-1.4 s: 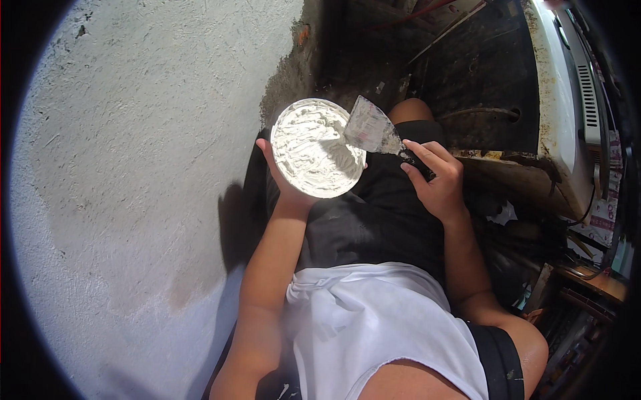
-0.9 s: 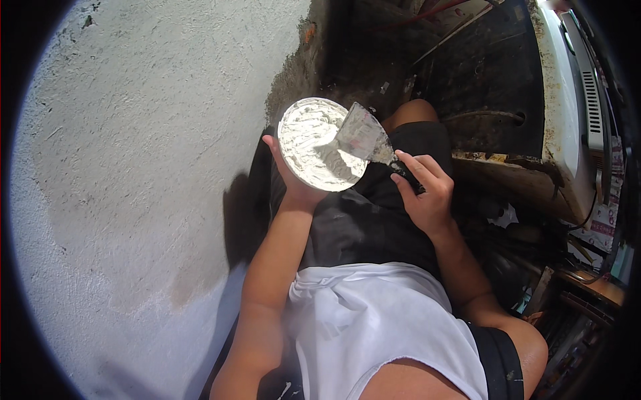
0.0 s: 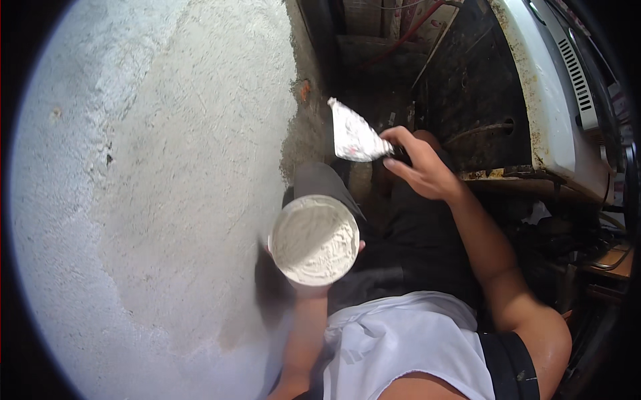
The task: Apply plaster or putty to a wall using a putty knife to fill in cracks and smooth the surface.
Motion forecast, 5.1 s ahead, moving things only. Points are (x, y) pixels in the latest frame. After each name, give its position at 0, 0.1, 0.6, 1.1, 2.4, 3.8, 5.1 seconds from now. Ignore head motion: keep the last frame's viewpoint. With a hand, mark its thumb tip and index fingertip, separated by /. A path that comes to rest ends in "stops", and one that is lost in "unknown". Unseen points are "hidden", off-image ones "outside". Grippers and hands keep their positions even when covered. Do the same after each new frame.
round tub of white putty: (314, 241) (315, 247) (312, 241) (309, 247) (310, 245) (306, 253) (308, 250)
metal putty knife with black handle: (363, 139) (343, 117) (314, 121) (297, 118) (300, 115) (299, 127) (291, 118)
left hand: (269, 244)/(304, 209) (275, 251)/(308, 217) (285, 237)/(317, 217) (276, 245)/(315, 224) (273, 246)/(312, 219) (278, 248)/(313, 229) (295, 249)/(322, 233)
right hand: (389, 165)/(389, 150) (362, 136)/(359, 123) (327, 131)/(318, 122) (311, 130)/(306, 118) (313, 127)/(314, 119) (318, 140)/(317, 131) (314, 133)/(313, 124)

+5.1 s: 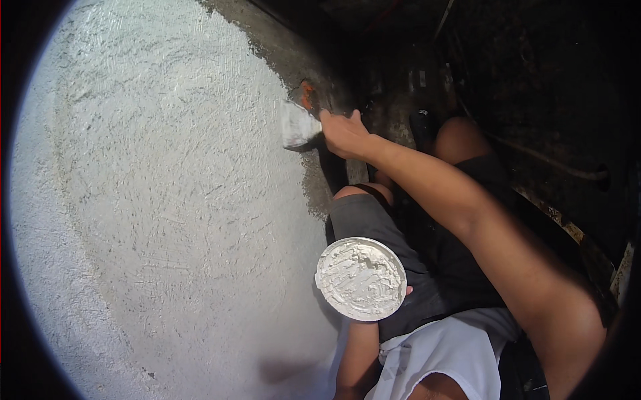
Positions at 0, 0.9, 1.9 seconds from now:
metal putty knife with black handle: (303, 126) (334, 110) (311, 128)
left hand: (348, 282)/(373, 253) (334, 284)/(366, 252) (334, 284)/(367, 255)
right hand: (336, 134)/(333, 123) (359, 122)/(358, 114) (341, 129)/(336, 123)

